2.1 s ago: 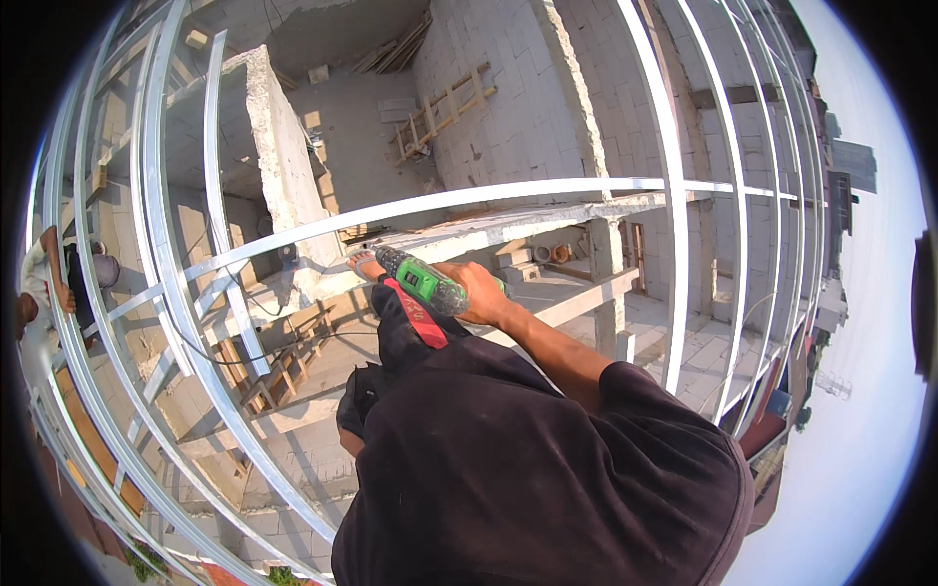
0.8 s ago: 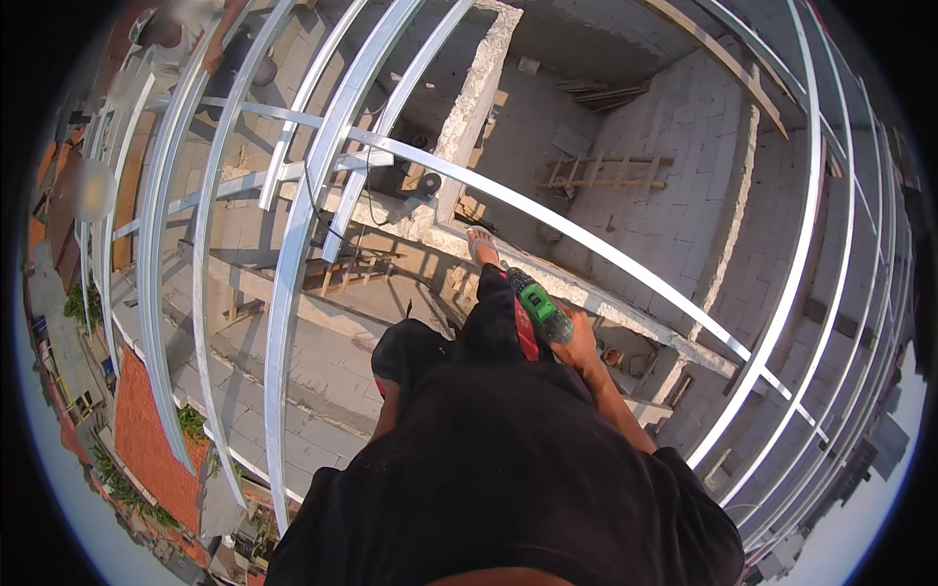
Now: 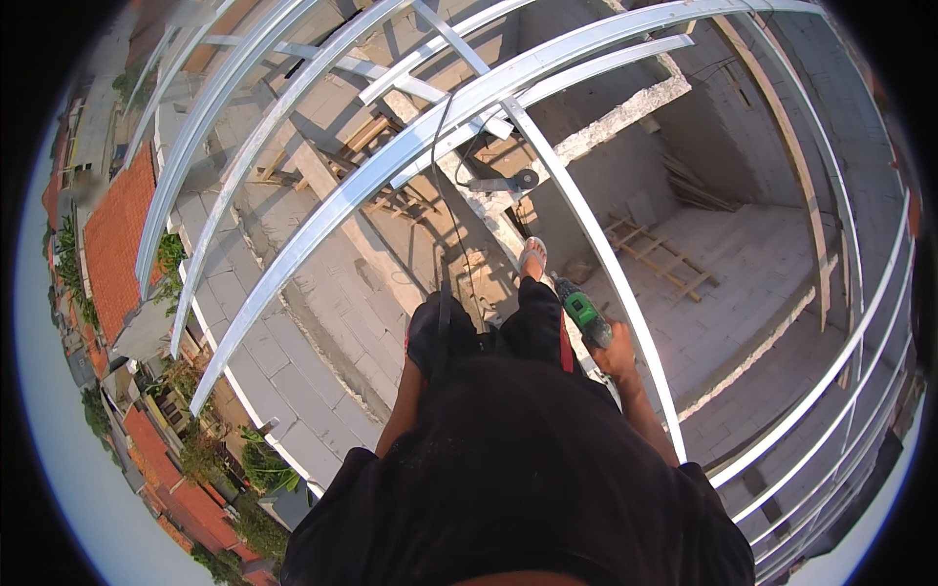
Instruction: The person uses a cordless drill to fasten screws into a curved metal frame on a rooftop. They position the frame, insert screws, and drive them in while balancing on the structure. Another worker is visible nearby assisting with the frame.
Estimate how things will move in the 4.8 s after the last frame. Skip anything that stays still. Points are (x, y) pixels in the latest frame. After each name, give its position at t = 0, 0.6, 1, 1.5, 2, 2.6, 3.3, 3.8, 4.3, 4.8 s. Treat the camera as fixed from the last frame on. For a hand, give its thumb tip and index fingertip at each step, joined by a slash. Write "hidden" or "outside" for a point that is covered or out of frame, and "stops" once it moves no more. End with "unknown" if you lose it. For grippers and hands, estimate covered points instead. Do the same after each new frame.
left hand: (443, 331)/(441, 317) (471, 336)/(474, 324) (451, 355)/(453, 344) (473, 332)/(472, 321) (466, 342)/(464, 332) (468, 363)/(466, 354) (492, 334)/(490, 331) (473, 336)/(473, 337) (461, 307)/(458, 312) (451, 313)/(444, 320)
right hand: (591, 337)/(596, 326) (591, 335)/(596, 317) (594, 340)/(598, 322) (586, 326)/(587, 313) (596, 330)/(599, 322) (586, 318)/(590, 309) (598, 333)/(602, 328) (597, 332)/(599, 317) (580, 327)/(582, 315) (590, 334)/(589, 322)

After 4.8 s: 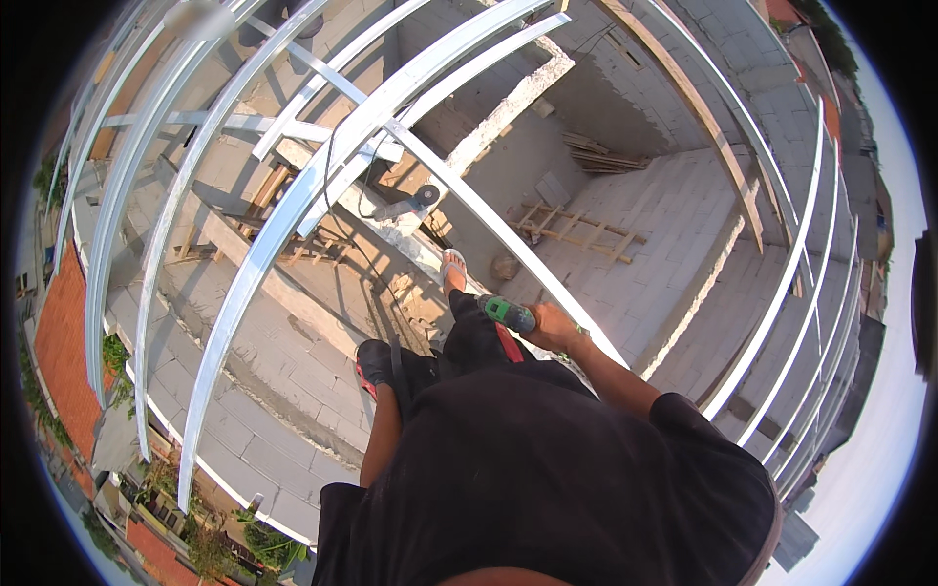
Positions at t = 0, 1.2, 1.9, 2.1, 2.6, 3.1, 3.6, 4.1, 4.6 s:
green cordless drill: (504, 312) (502, 313) (503, 306) (502, 304) (499, 306) (498, 301) (503, 302) (495, 306) (450, 314)
left hand: (387, 347)/(383, 354) (403, 359)/(397, 363) (389, 339)/(381, 349) (388, 337)/(380, 346) (384, 337)/(375, 341) (377, 335)/(369, 336) (376, 333)/(368, 329) (376, 403)/(366, 394) (329, 382)/(334, 373)
right hand: (521, 330)/(518, 319) (518, 336)/(516, 321) (519, 327)/(515, 315) (516, 327)/(514, 315) (514, 329)/(510, 313) (510, 325)/(511, 313) (517, 325)/(519, 311) (503, 325)/(507, 314) (465, 337)/(463, 322)

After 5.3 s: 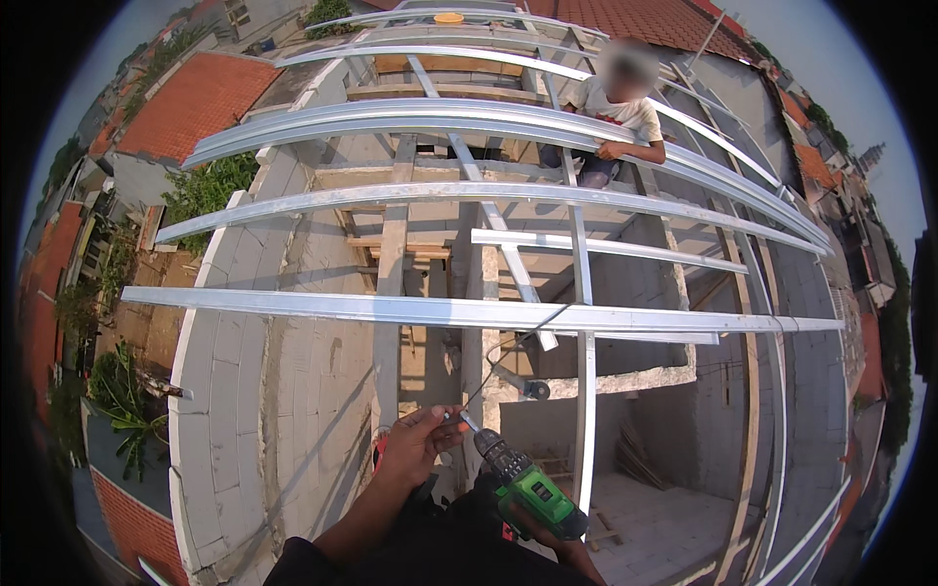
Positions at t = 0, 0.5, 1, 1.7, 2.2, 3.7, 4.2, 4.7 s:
green cordless drill: (533, 486) (582, 508) (628, 532) (561, 582) (569, 578) (578, 577) (575, 579) (569, 585)
small metal screw: (453, 415) (523, 438) (599, 454) hidden hidden (584, 547) (580, 549) (571, 553)
left hand: (436, 409)/(449, 410) (517, 430)/(529, 437) (597, 448)/(604, 441) (591, 476)/(554, 476) (577, 488)/(570, 488) stops
right hand: (509, 505)/(515, 486) (556, 525)/(561, 509) (603, 548)/(599, 530) outside/(560, 585) outside (571, 582)/(580, 579) (570, 585)/(576, 583) outside

